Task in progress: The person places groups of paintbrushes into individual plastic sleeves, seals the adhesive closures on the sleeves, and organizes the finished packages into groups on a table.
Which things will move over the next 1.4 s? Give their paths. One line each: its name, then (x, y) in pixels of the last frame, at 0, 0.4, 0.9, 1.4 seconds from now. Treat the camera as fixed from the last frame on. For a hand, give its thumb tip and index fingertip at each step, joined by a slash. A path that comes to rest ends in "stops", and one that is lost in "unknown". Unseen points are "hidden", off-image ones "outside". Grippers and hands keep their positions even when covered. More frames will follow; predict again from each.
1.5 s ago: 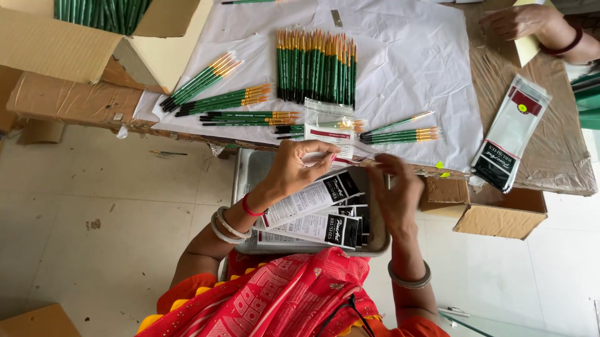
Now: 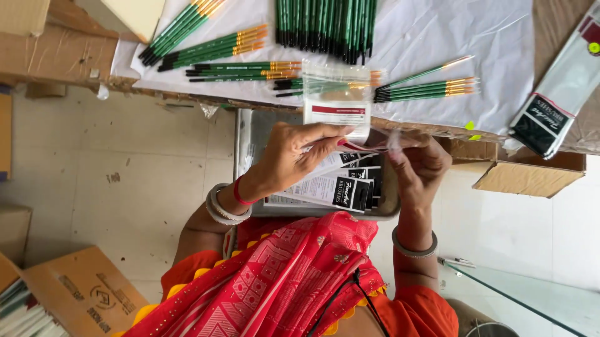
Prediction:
clear printed plastic brush sleeve: (336, 112) (331, 107) (292, 98) (309, 130)
clear printed plastic brush sleeve: (361, 147) (368, 140) (375, 155) (342, 158)
left hand: (338, 143)/(349, 129) (332, 136)/(342, 125) (299, 106)/(305, 94) (326, 132)/(331, 121)
right hand: (392, 150)/(398, 139) (402, 142)/(407, 134) (382, 153)/(380, 148) (360, 138)/(361, 128)

